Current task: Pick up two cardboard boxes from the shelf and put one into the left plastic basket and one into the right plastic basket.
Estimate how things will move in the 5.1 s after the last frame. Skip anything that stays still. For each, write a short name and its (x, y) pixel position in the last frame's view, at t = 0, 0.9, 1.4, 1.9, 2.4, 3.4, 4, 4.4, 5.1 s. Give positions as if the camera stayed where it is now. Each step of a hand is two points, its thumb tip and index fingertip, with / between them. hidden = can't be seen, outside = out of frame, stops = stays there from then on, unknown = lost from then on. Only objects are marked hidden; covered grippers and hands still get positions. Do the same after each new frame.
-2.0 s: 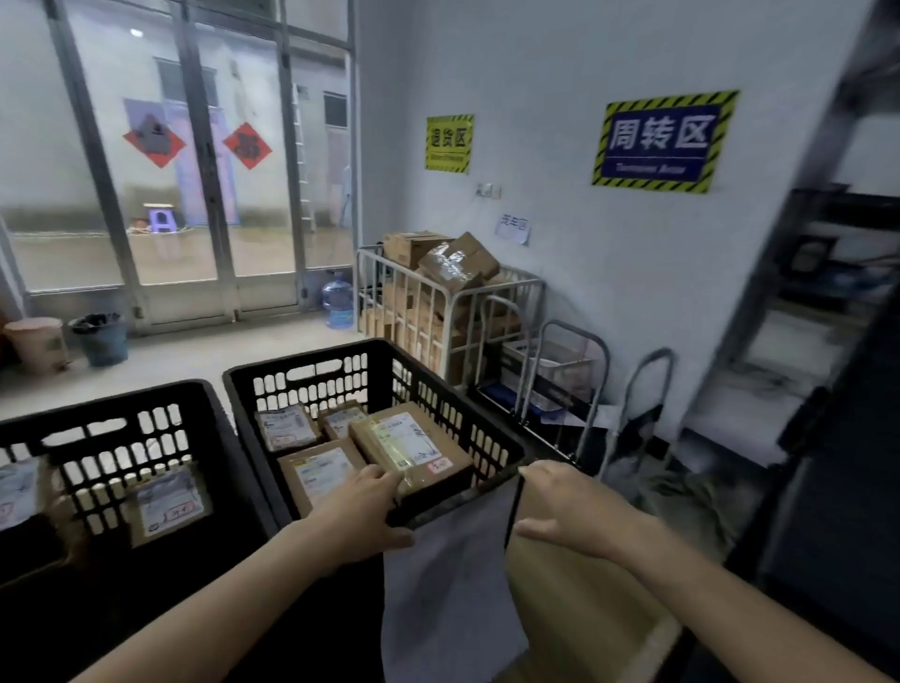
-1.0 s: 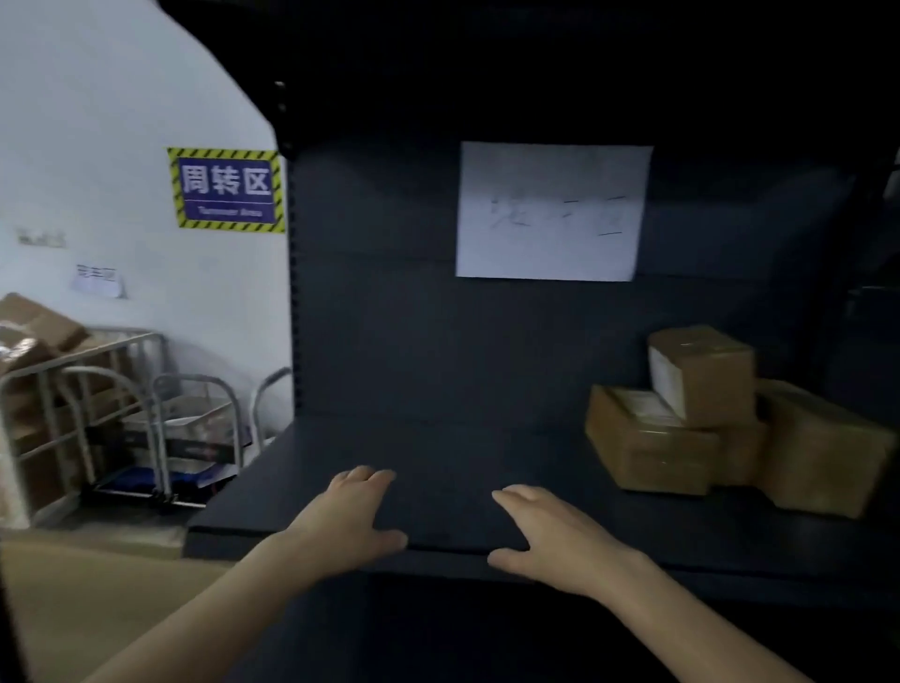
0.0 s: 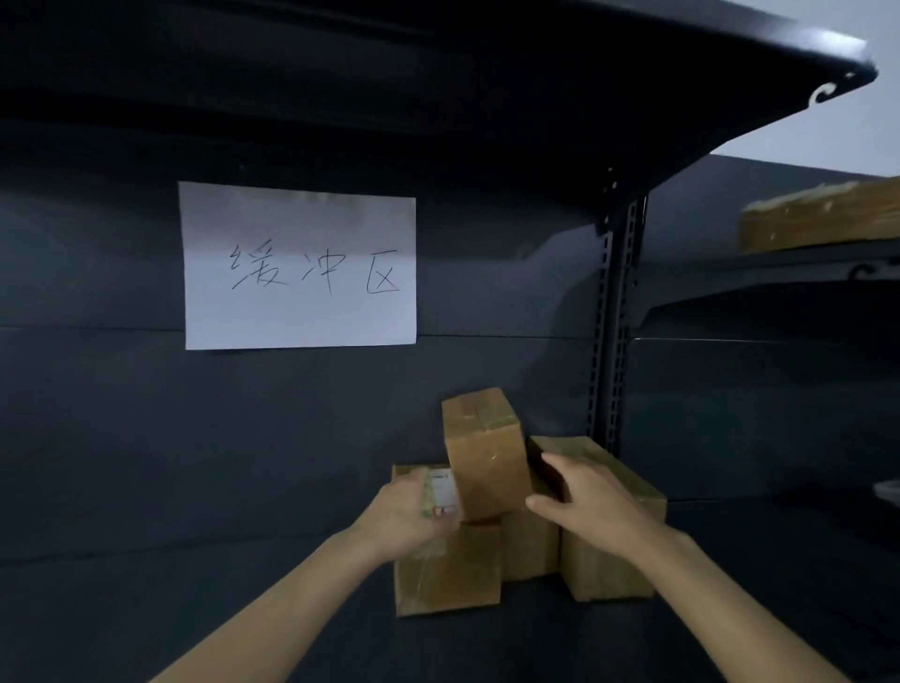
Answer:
small cardboard box with large green-white label: (485, 453) (429, 422) (267, 531) (290, 567) (297, 563) (299, 558) (269, 550) (205, 554) outside
medium taped cardboard box with green-white label: (444, 555) (444, 555) (444, 555) (444, 555) (444, 555) (407, 538) (389, 524) (353, 506) outside
left hand: (463, 519)/(448, 482) (427, 476)/(392, 389) (248, 586)/(235, 494) (265, 598)/(282, 530) (284, 594)/(272, 510) (288, 596)/(276, 535) (252, 627)/(227, 533) (189, 667)/(147, 571) unknown
right hand: (520, 492)/(537, 439) (430, 466)/(444, 429) (258, 572)/(328, 487) (314, 617)/(333, 591) (438, 575)/(445, 536) (411, 579)/(423, 511) (396, 595)/(423, 489) (359, 616)/(396, 486) outside

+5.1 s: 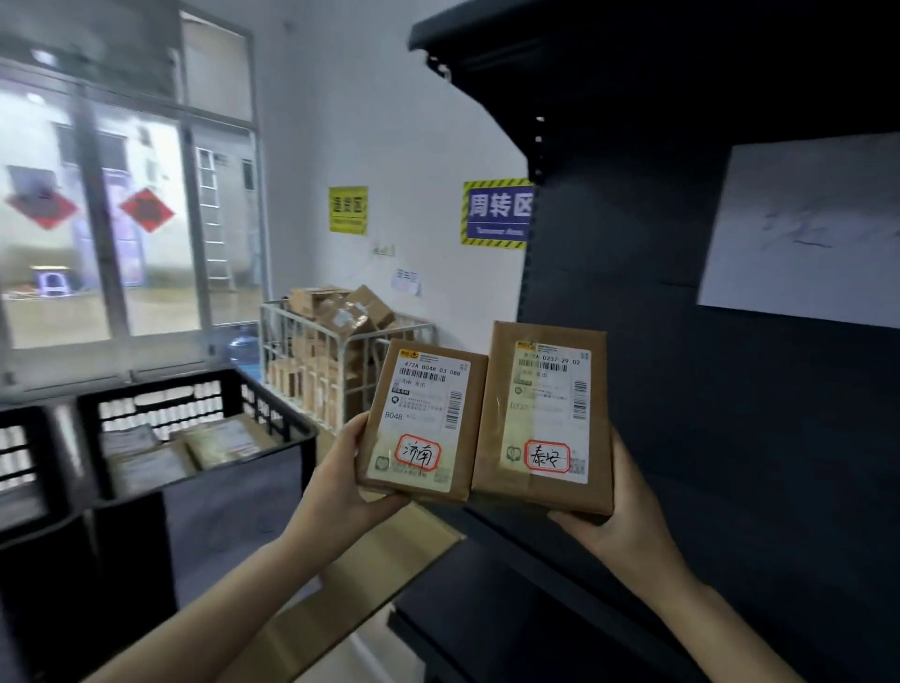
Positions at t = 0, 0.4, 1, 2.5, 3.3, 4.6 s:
small cardboard box with large green-white label: (420, 421) (145, 394) outside (110, 379) (118, 384) (107, 394)
medium taped cardboard box with green-white label: (544, 418) (272, 380) (120, 371) (179, 386) (183, 388) (180, 394)
left hand: (414, 496)/(380, 414) (139, 460)/(125, 382) outside (103, 372)/(75, 364) (109, 376)/(80, 369) (101, 379)/(74, 375)
right hand: (541, 516)/(583, 413) (256, 459)/(312, 374) (115, 432)/(171, 357) (189, 400)/(189, 370) stops

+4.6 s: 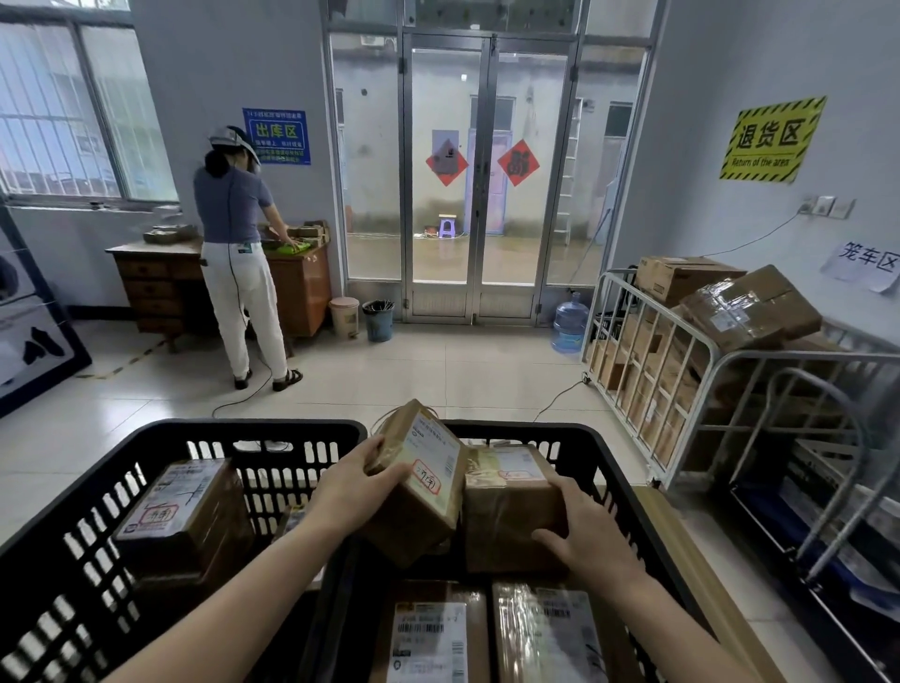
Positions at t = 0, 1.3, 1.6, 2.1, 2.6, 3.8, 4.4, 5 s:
small cardboard box with large green-white label: (412, 480) (365, 490) (368, 485) (365, 482) (370, 482) (330, 484) (168, 503) (267, 524)
left hand: (408, 457)/(383, 426) (357, 476)/(335, 437) (353, 470)/(333, 434) (352, 467)/(330, 434) (350, 469)/(335, 435) (301, 470)/(292, 435) (129, 498)/(141, 486) (240, 538)/(236, 540)
right hand: (528, 525)/(538, 467) (535, 453)/(533, 501) (529, 472)/(531, 518) (539, 501)/(533, 496) (535, 516)/(523, 531) (426, 522)/(446, 480) (212, 514)/(210, 500) (303, 520)/(317, 492)

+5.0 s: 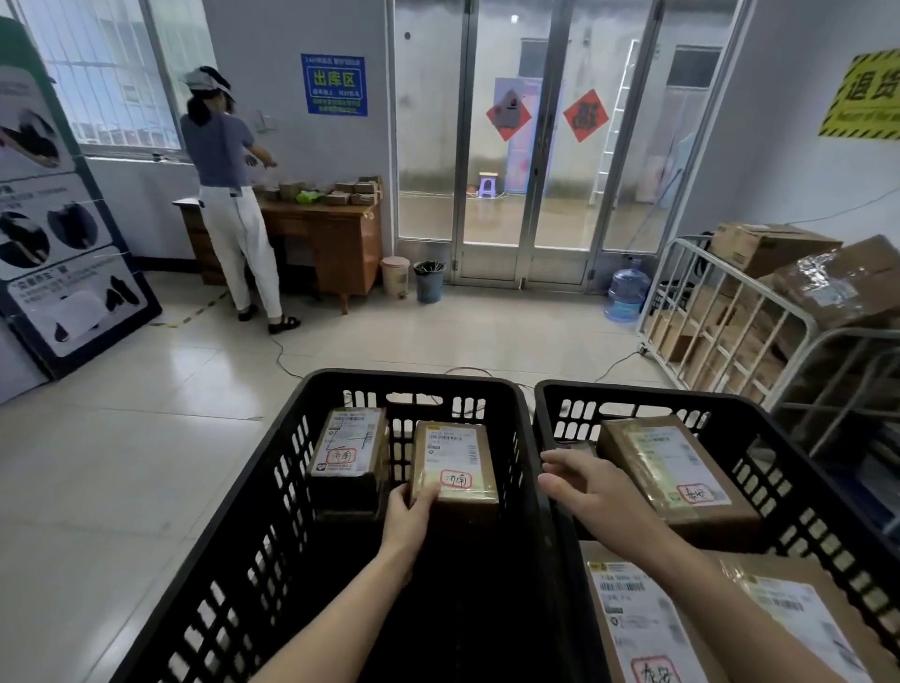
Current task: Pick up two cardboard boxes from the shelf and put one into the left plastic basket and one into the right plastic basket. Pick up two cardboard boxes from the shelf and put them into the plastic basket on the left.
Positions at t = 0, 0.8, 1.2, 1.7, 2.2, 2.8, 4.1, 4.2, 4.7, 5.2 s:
left hand: (437, 482)/(418, 484) (450, 502)/(449, 445) (438, 490)/(444, 445) (481, 529)/(469, 449) (560, 559)/(547, 466) outside unknown
right hand: (538, 471)/(534, 446) (539, 475)/(530, 451) (545, 477)/(536, 456) (619, 517)/(607, 482) (746, 628)/(724, 562) outside unknown

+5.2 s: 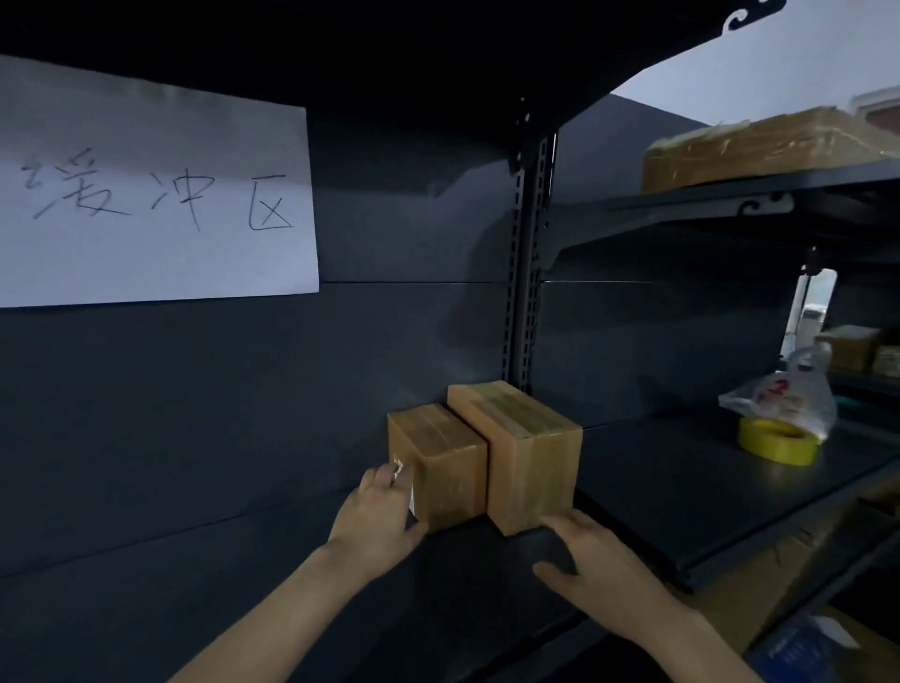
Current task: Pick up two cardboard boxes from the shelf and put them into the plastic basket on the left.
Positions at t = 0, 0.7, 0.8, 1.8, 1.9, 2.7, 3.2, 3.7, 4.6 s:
small cardboard box with wraparound white label: (437, 465) (420, 471) (394, 478) (270, 505) (284, 514) (294, 515) (335, 503) (366, 503) (343, 519)
left hand: (431, 515)/(417, 454) (461, 467)/(466, 433) (444, 472)/(441, 439) (298, 566)/(297, 466) (313, 583)/(318, 485) (291, 542)/(252, 519) (357, 507)/(315, 453) (386, 486)/(368, 451) (291, 472)/(273, 486)
right hand: (526, 556)/(525, 508) (531, 536)/(521, 493) (512, 537)/(502, 493) (419, 555)/(404, 507) (425, 556)/(411, 509) (343, 524)/(345, 466) (372, 538)/(378, 500) (404, 536)/(402, 526) (379, 540)/(412, 454)

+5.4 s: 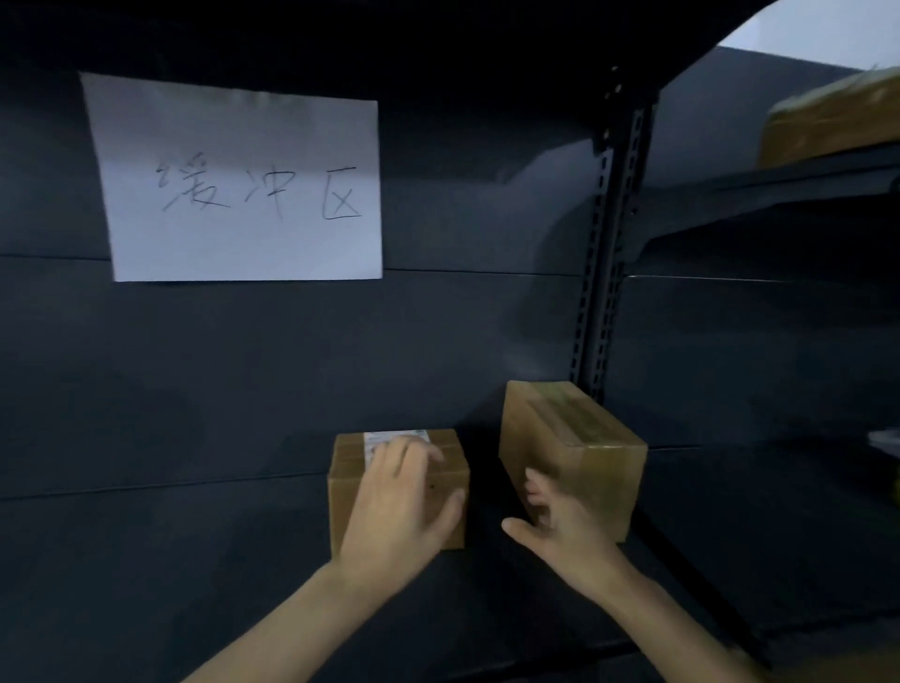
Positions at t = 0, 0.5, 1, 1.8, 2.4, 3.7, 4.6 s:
small cardboard box with wraparound white label: (398, 491) (399, 493) (399, 493) (399, 493) (395, 488) (310, 506) hidden
large long taped cardboard box: (572, 458) (582, 459) (562, 458) (557, 474) (550, 475) (464, 448) outside
left hand: (463, 490)/(445, 462) (597, 479)/(579, 410) (544, 490)/(530, 427) (532, 508)/(498, 440) (365, 541)/(325, 452) (266, 588)/(242, 516) unknown
right hand: (500, 514)/(524, 457) (636, 526)/(638, 484) (628, 528)/(638, 476) (597, 509)/(600, 482) (575, 519)/(578, 467) (496, 546)/(507, 448) outside

